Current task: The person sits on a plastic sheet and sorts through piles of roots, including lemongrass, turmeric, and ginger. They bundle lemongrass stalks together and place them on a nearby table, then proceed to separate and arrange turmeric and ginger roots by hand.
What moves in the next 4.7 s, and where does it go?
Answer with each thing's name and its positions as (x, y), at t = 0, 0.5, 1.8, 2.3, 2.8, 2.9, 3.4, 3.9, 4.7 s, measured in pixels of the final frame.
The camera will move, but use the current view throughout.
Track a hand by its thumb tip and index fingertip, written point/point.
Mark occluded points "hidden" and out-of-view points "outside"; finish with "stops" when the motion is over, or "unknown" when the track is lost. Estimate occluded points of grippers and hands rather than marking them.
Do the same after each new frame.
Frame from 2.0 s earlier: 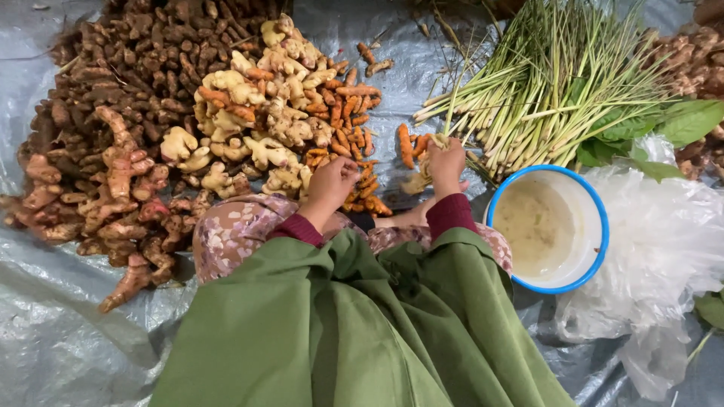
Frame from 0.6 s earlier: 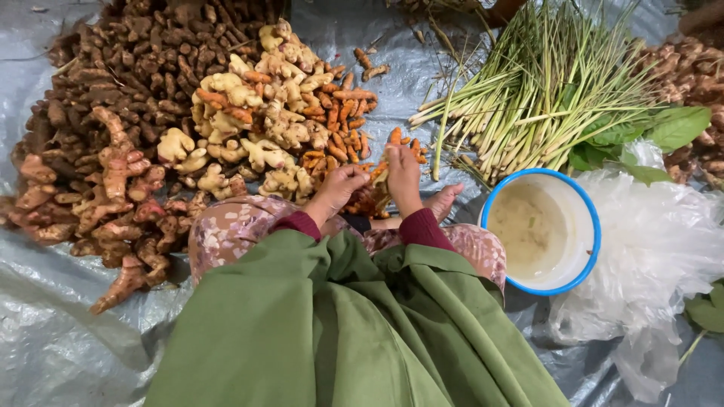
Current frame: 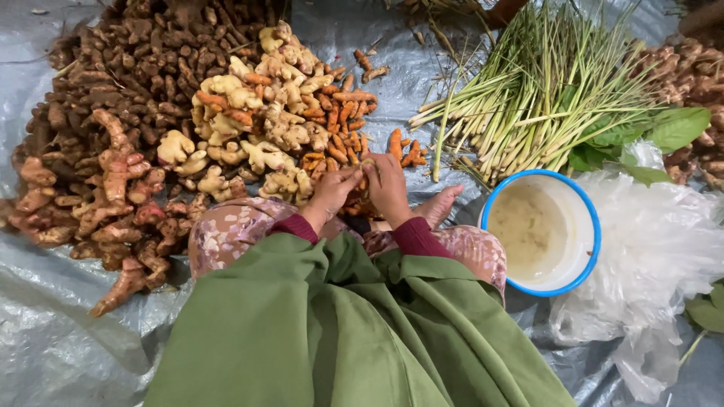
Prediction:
stained yellowish wiping cloth: (364, 172) (392, 196) (355, 175) (381, 176) (386, 182) (382, 185) (380, 178) (384, 184) (413, 174)
orange turmeric finger: (359, 170) (376, 173) (348, 175) (358, 169) (361, 159) (353, 155) (359, 169) (353, 168) hidden
left hand: (363, 173)/(365, 169) (375, 185)/(366, 160) (343, 157)/(346, 155) (352, 153)/(357, 166) (363, 164)/(356, 155) (358, 163)/(351, 154) (368, 172)/(359, 173) (344, 155)/(356, 179) (346, 183)/(342, 185)
right hand: (366, 165)/(365, 154) (382, 162)/(390, 159) (358, 172)/(357, 145) (394, 153)/(385, 145) (400, 147)/(391, 148) (386, 153)/(376, 148) (381, 159)/(376, 147) (406, 149)/(400, 139) (441, 153)/(444, 156)

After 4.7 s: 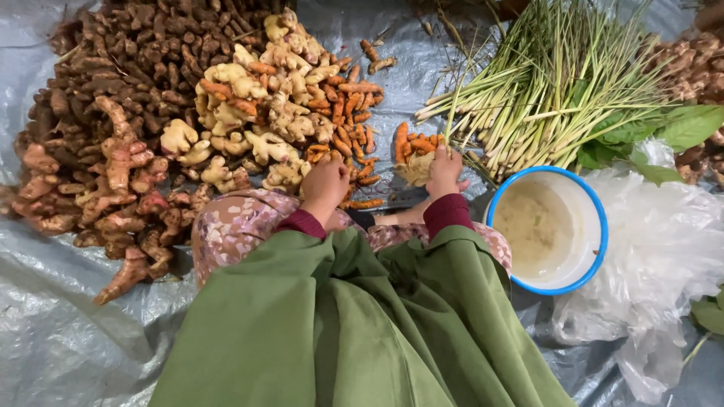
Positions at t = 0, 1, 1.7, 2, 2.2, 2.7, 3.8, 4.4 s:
stained yellowish wiping cloth: (416, 170) (374, 184) (353, 175) (365, 181) (368, 185) (366, 191) (412, 166) (422, 160)
orange turmeric finger: hidden (365, 167) (349, 183) (356, 186) (354, 181) (365, 171) hidden hidden
left hand: (349, 178)/(345, 180) (367, 175)/(359, 162) (344, 155)/(351, 158) (351, 161)/(358, 154) (349, 153)/(355, 142) (360, 157)/(369, 163) (361, 186)/(366, 179) (350, 148)/(351, 148)
right hand: (445, 149)/(448, 152) (381, 154)/(378, 155) (358, 170)/(353, 150) (369, 162)/(363, 157) (379, 156)/(366, 150) (383, 153)/(380, 149) (421, 136)/(424, 144) (449, 140)/(433, 141)

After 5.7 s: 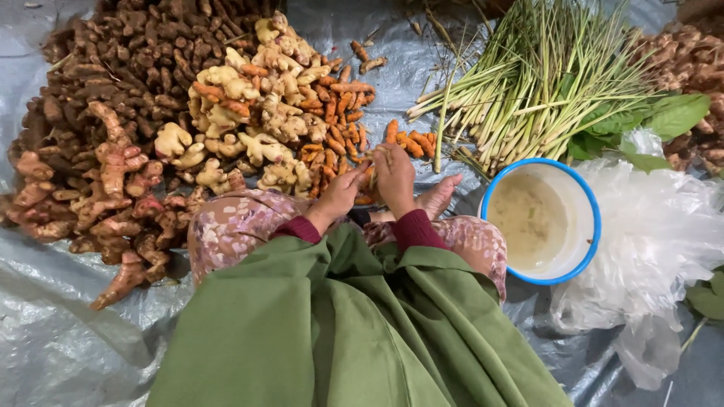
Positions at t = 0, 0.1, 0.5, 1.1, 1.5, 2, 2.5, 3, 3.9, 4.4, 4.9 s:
stained yellowish wiping cloth: (371, 184) (385, 187) (354, 172) (370, 174) (356, 194) (378, 195) (425, 178) (443, 167) (388, 178) (382, 175) (367, 173)
orange turmeric finger: (365, 176) (375, 175) (347, 177) (357, 163) (360, 164) (364, 167) hidden hidden hidden hidden hidden
short orange turmeric piece: hidden hidden hidden hidden hidden hidden hidden (373, 177) (374, 170) (373, 172) (355, 167)
left hand: (364, 178)/(369, 169) (370, 178)/(365, 155) (337, 157)/(350, 158) (354, 159)/(357, 148) (352, 162)/(359, 153) (344, 159)/(350, 148) (368, 210)/(369, 202) (373, 187)/(370, 183) (369, 177)/(372, 163) (370, 179)/(377, 174) (351, 160)/(352, 149)
right hand: (374, 156)/(377, 149) (391, 151)/(388, 150) (360, 169)/(358, 147) (395, 153)/(387, 146) (354, 169)/(359, 167) (375, 164)/(379, 159) (424, 152)/(432, 149) (468, 138)/(460, 145) (400, 147)/(389, 150) (391, 150)/(385, 151) (360, 170)/(362, 161)

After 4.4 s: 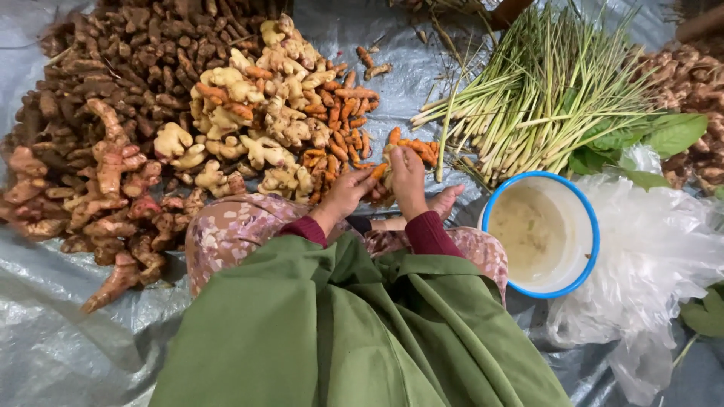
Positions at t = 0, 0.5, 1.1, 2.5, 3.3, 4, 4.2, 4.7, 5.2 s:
stained yellowish wiping cloth: (387, 175) (372, 173) (386, 183) (424, 182) (370, 181) (375, 169) (381, 173) (368, 174) (376, 187)
short orange turmeric piece: (379, 172) (361, 166) (377, 178) (435, 150) (452, 142) stops
orange turmeric finger: hidden hidden hidden hidden hidden (356, 165) (370, 168) (353, 175) (372, 165)
left hand: (375, 178)/(382, 174) (357, 158)/(358, 148) (375, 185)/(360, 138) (344, 198)/(342, 198) (358, 171)/(355, 159) (371, 169)/(367, 162) (371, 173)/(371, 161) (359, 164)/(361, 159) (362, 168)/(360, 151)
right hand: (398, 151)/(391, 151) (366, 169)/(368, 160) (394, 149)/(391, 152) (434, 150)/(446, 151) (380, 164)/(378, 145) (373, 159)/(375, 143) (383, 156)/(384, 151) (365, 164)/(364, 147) (392, 155)/(389, 157)

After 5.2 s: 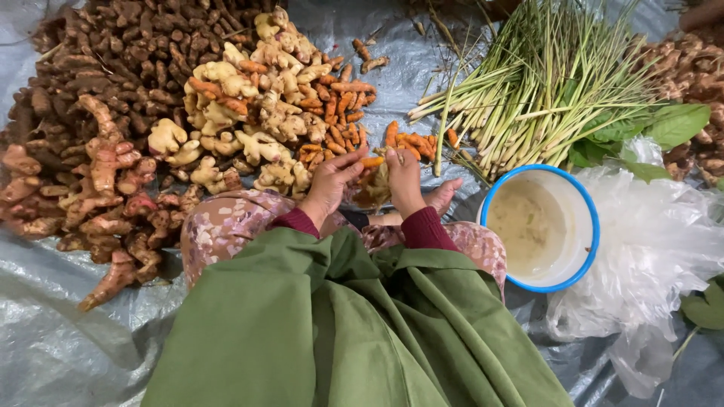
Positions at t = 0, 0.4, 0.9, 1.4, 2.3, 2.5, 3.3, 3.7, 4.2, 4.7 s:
stained yellowish wiping cloth: (377, 183) (376, 181) (424, 169) (400, 158) (372, 175) (353, 170) (368, 165) (380, 179) (418, 162) (419, 163)
orange turmeric finger: (372, 162) (365, 165) (436, 145) hidden hidden hidden hidden hidden hidden hidden
orange turmeric finger: hidden hidden hidden (338, 158) (359, 174) (354, 169) (334, 148) (357, 162) (434, 130) hidden
left hand: (362, 164)/(360, 147) (363, 171)/(332, 122) (338, 165)/(332, 158) (351, 163)/(343, 158) (352, 161)/(350, 143) (343, 154)/(345, 149) (338, 152)/(336, 138) (348, 156)/(344, 141) (321, 146)/(320, 143) (331, 176)/(335, 167)
right hand: (392, 150)/(390, 153) (368, 154)/(374, 148) (454, 148)/(453, 155) (427, 130)/(419, 123) (377, 151)/(368, 137) (351, 167)/(348, 138) (369, 152)/(366, 135) (367, 162)/(374, 156) (441, 139)/(440, 142) (452, 134)/(447, 143)

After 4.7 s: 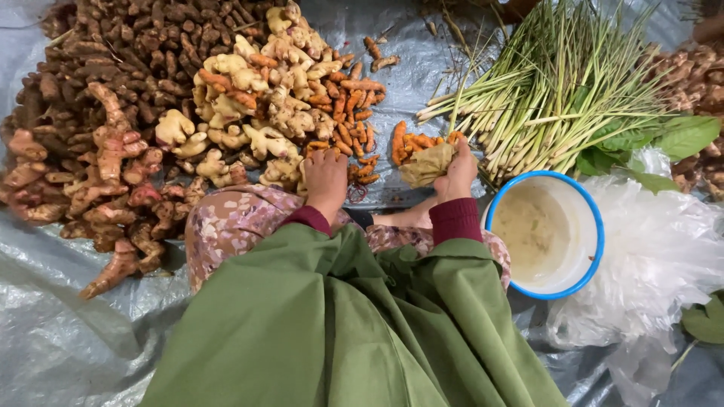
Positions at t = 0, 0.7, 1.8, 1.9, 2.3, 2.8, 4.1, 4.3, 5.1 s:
stained yellowish wiping cloth: (427, 165) (370, 161) (371, 163) (379, 162) (382, 186) (444, 167) (380, 171) (379, 171) (364, 183)
orange turmeric finger: hidden hidden hidden (362, 166) (366, 165) (447, 134) hidden hidden hidden
left hand: (338, 174)/(342, 165) (359, 156)/(360, 160) (360, 156)/(361, 166) (365, 161)/(365, 169) (369, 172)/(364, 153) (352, 164)/(353, 160) (354, 151)/(357, 139) (355, 144)/(359, 141) (358, 163)/(360, 178)
right hand: (462, 137)/(456, 146) (368, 155)/(367, 138) (370, 149)/(371, 138) (377, 147)/(378, 143) (367, 160)/(374, 159) (444, 143)/(456, 142) (395, 148)/(392, 135) (394, 148)/(390, 134) (374, 160)/(373, 166)

